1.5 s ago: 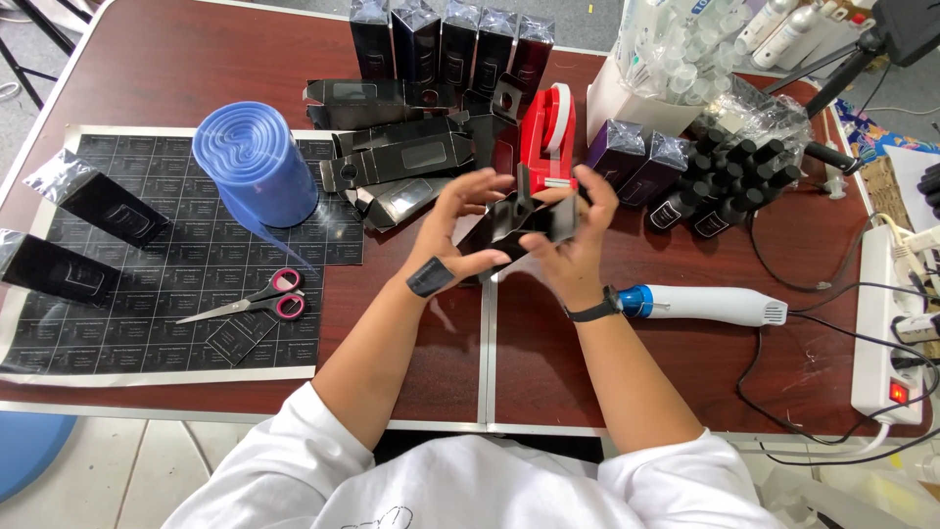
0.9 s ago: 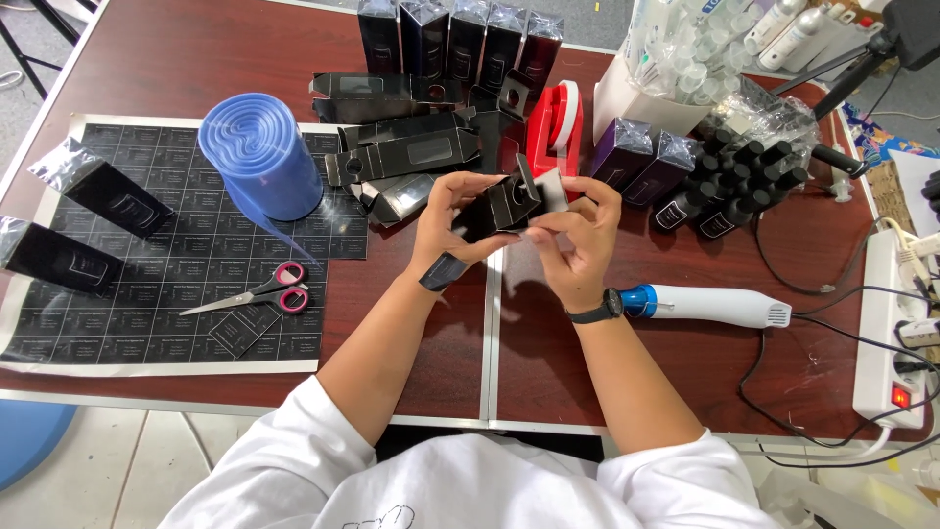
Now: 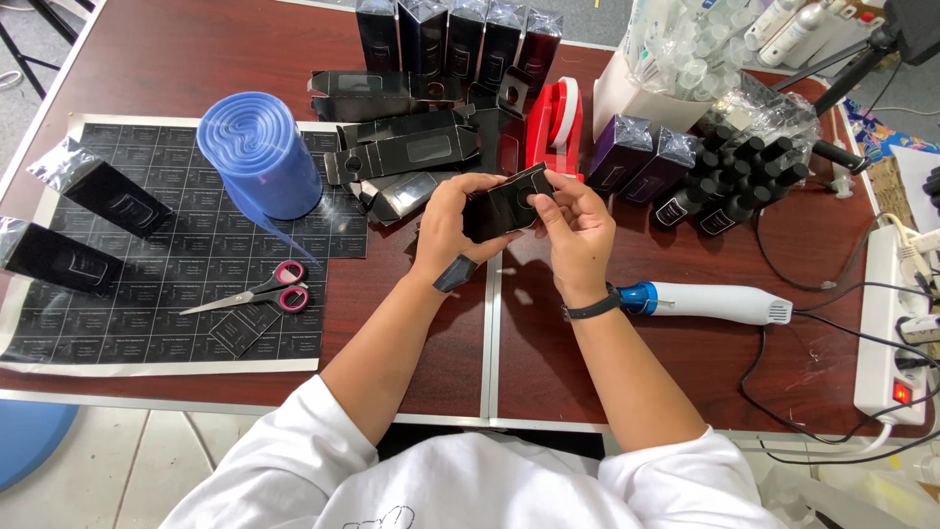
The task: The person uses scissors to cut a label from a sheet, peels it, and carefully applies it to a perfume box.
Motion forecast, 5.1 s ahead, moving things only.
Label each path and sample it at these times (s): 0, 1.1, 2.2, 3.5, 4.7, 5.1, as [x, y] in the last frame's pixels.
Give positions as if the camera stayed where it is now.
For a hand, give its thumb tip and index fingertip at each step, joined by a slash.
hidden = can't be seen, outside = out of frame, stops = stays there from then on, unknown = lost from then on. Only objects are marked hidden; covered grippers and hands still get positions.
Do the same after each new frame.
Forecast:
left hand: [520, 232]/[495, 179] [508, 226]/[499, 170] [507, 224]/[502, 176] [523, 225]/[516, 178] [504, 244]/[491, 196] [502, 237]/[495, 187]
right hand: [541, 195]/[551, 171] [541, 197]/[542, 177] [512, 211]/[533, 197] [579, 188]/[592, 170] [560, 214]/[520, 203] [552, 207]/[517, 198]

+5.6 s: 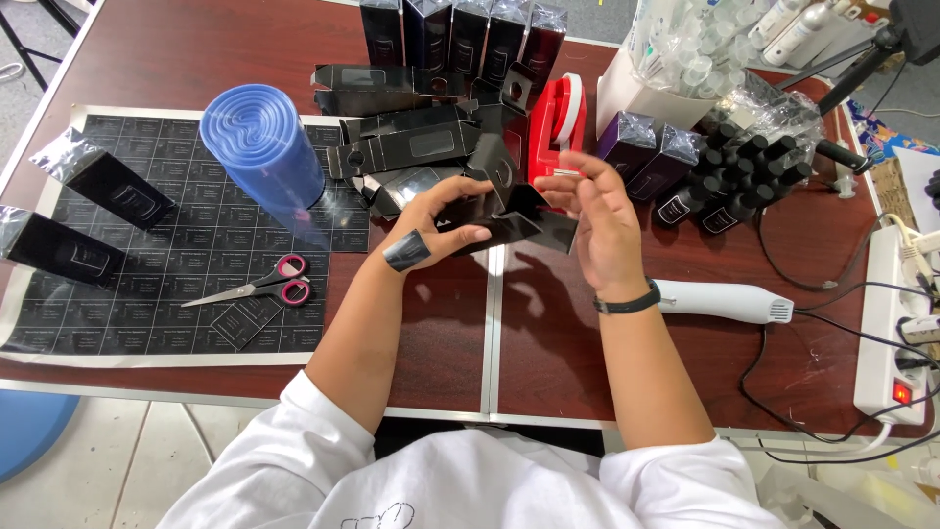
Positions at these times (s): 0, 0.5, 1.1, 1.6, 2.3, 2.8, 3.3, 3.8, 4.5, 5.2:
black perfume box with open flaps: [496, 215] [506, 231] [502, 226] [501, 204] [494, 202] [495, 201] [512, 215] [484, 159] [546, 208] [493, 203]
left hand: [490, 232]/[486, 185] [506, 255]/[509, 203] [500, 251]/[501, 200] [498, 228]/[492, 175] [501, 226]/[494, 174] [499, 229]/[494, 173] [479, 200]/[510, 201] [470, 175]/[473, 165] [462, 198]/[427, 120] [518, 233]/[496, 160]
right hand: [576, 186]/[562, 155] [522, 222]/[531, 206] [529, 219]/[535, 197] [527, 217]/[535, 199] [505, 225]/[519, 208] [514, 214]/[525, 200] [572, 188]/[576, 186] [496, 231]/[531, 168] [564, 202]/[616, 156] [519, 215]/[543, 173]

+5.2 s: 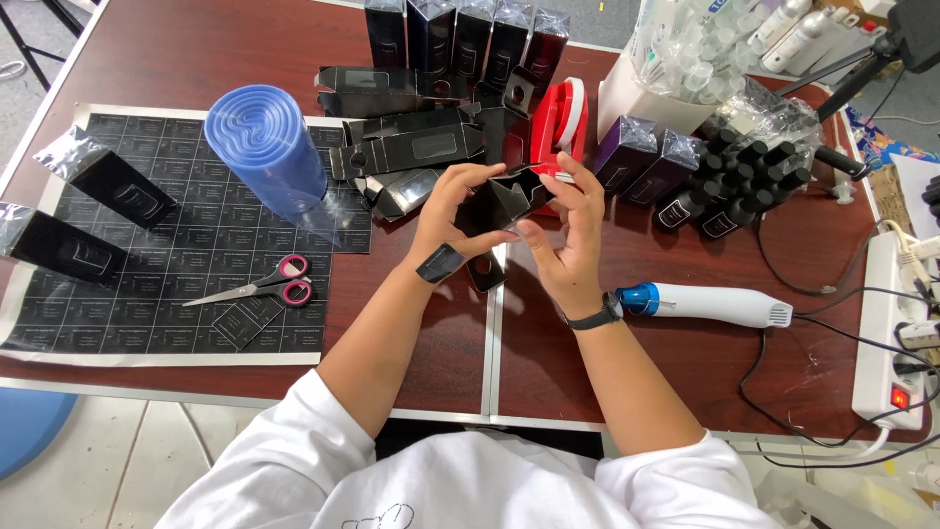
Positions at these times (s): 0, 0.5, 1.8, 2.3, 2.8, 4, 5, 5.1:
black perfume box with open flaps: [496, 206] [515, 199] [502, 206] [497, 209] stops
left hand: [521, 236]/[499, 163] [522, 226]/[503, 172] [518, 230]/[522, 188] [514, 228]/[521, 194] [510, 220]/[511, 188] [520, 234]/[524, 209] [511, 231]/[512, 193] [511, 232]/[511, 195]
right hand: [522, 218]/[547, 176] [526, 224]/[563, 193] [530, 217]/[543, 188] [518, 226]/[541, 187] [520, 224]/[530, 221] [532, 214]/[539, 221] [529, 202]/[530, 196] [529, 204]/[526, 200]

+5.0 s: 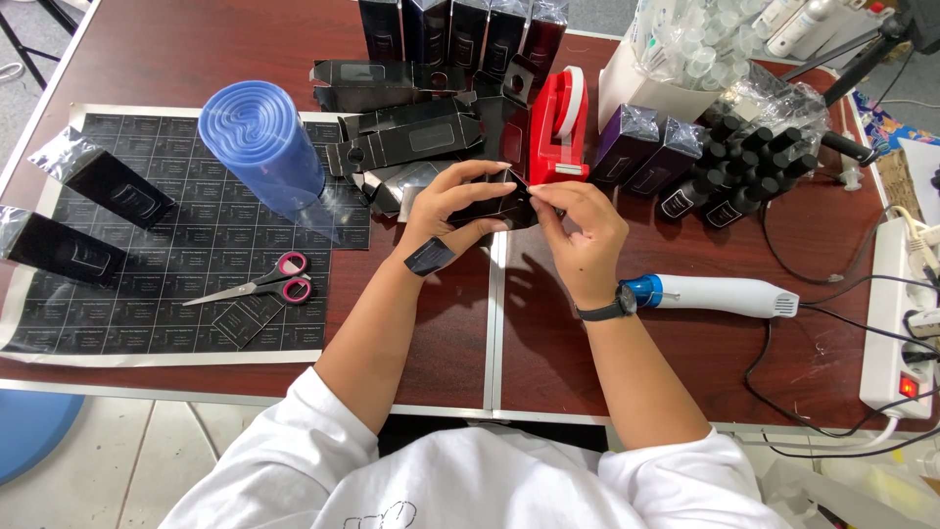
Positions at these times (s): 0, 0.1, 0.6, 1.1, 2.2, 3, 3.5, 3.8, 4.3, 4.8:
left hand: [509, 224]/[510, 185] [509, 224]/[509, 187] [509, 222]/[508, 188] [506, 215]/[502, 180] [503, 217]/[494, 166] [506, 236]/[497, 165] [509, 221]/[493, 172] [511, 214]/[502, 180] [516, 219]/[509, 182] [509, 229]/[486, 160]
right hand: [527, 194]/[528, 187] [527, 196]/[524, 192] [535, 203]/[521, 201] [528, 208]/[520, 196] [530, 214]/[530, 193] [515, 226]/[545, 216] [523, 205]/[527, 189] [508, 214]/[515, 190] [507, 214]/[527, 196] [530, 213]/[541, 184]

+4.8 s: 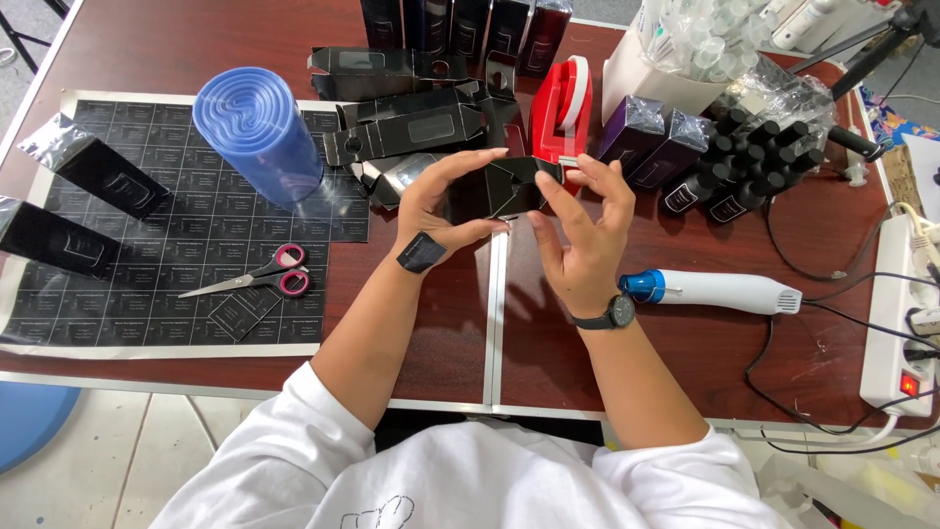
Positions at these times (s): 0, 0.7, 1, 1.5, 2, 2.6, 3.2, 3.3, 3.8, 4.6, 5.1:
black perfume box with open flaps: [502, 190] [504, 193] [504, 199] [502, 213] [502, 219] [502, 227] [503, 233] [502, 229] [496, 223] [500, 208] [518, 197]
left hand: [511, 223]/[489, 151] [514, 227]/[493, 156] [512, 232]/[499, 154] [519, 239]/[513, 165] [518, 237]/[516, 167] [520, 239]/[520, 174] [517, 235]/[525, 179] [514, 233]/[521, 176] [513, 236]/[513, 171] [515, 237]/[505, 163] [494, 217]/[506, 151]
right hand: [533, 207]/[545, 177] [537, 213]/[563, 176] [530, 226]/[559, 185] [530, 232]/[537, 194] [524, 241]/[539, 197] [527, 247]/[532, 205] [526, 254]/[529, 210] [526, 250]/[528, 207] [524, 241]/[523, 208] [530, 226]/[529, 199] [520, 224]/[560, 173]

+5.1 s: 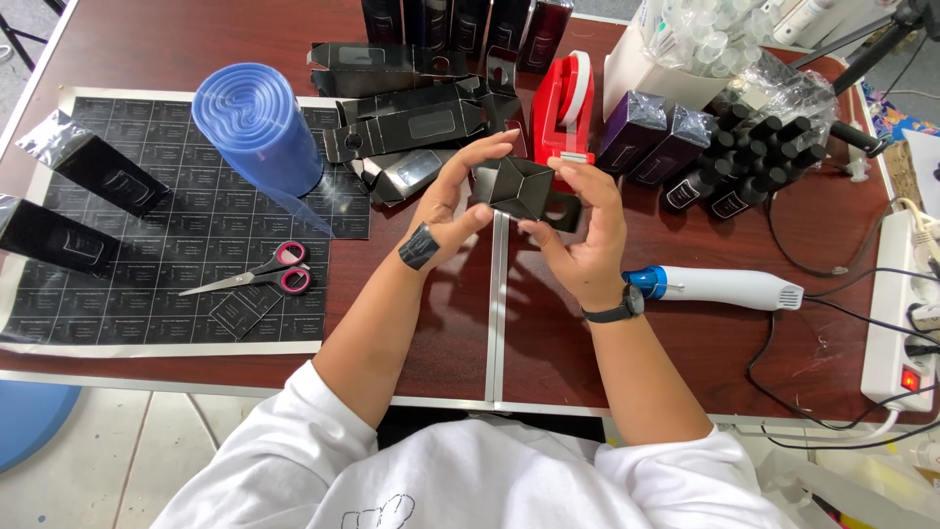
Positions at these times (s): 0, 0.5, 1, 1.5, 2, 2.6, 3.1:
black perfume box with open flaps: [521, 191] [516, 170] [518, 169] [510, 172] [510, 183] [506, 236] [557, 265]
left hand: [498, 211]/[510, 145] [471, 171]/[497, 167] [488, 194]/[501, 159] [500, 191]/[490, 145] [496, 209]/[492, 160] [391, 139]/[399, 135] [404, 124]/[410, 117]
right hand: [524, 219]/[564, 167] [492, 244]/[487, 229] [517, 212]/[545, 147] [519, 200]/[532, 160] [510, 217]/[531, 166] [497, 280]/[496, 230] [576, 297]/[574, 261]

